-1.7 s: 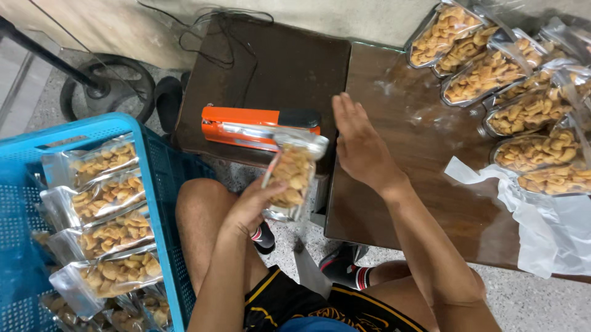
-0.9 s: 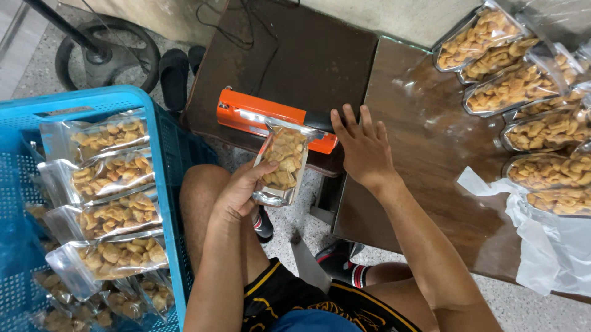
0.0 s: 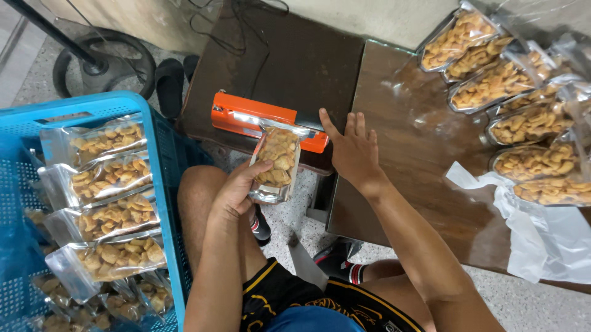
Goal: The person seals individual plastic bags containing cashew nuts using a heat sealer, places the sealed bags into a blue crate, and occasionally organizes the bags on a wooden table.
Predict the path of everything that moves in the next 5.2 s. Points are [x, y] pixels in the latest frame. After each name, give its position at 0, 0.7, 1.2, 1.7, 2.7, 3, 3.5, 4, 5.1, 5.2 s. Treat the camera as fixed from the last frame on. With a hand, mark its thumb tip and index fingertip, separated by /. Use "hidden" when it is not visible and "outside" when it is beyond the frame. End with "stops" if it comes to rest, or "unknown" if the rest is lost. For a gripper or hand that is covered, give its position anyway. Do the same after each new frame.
clear bag of cashews: [276, 161] [260, 186] [111, 247] outside [132, 305] stops
clear bag of cashews: [539, 161] [539, 161] [539, 161] [539, 161] [539, 161] [539, 161] [559, 166] [485, 169] [285, 157] [286, 156]
left hand: [270, 162]/[279, 153] [253, 193]/[266, 179] [128, 241]/[147, 219] [1, 267]/outside [124, 186]/[109, 174] [240, 172]/[238, 165] [394, 201]/[389, 200] [383, 193]/[381, 168] [275, 145]/[291, 151] [274, 145]/[289, 151]
right hand: [345, 146]/[324, 110] [294, 187]/[302, 158] [153, 231]/[152, 194] [138, 331]/[137, 299] [140, 207]/[136, 179] [241, 188]/[237, 160] [587, 161]/outside [530, 171]/[528, 166] [351, 137]/[331, 101] [353, 136]/[332, 103]

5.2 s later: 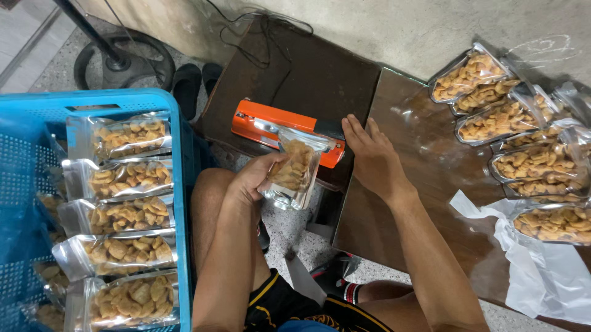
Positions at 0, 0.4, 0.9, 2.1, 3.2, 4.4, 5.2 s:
clear bag of cashews: [295, 166] [291, 168] [291, 170] [311, 181] [289, 166] [309, 184] [134, 152]
left hand: [285, 153]/[298, 161] [283, 150]/[297, 158] [283, 152]/[296, 157] [301, 173]/[315, 168] [283, 149]/[296, 155] [303, 176]/[316, 176] [241, 130]/[253, 126]
right hand: [363, 152]/[346, 119] [358, 158]/[344, 125] [353, 161]/[344, 128] [380, 153]/[384, 121] [360, 161]/[348, 128] [369, 161]/[382, 119] [160, 135]/[156, 133]

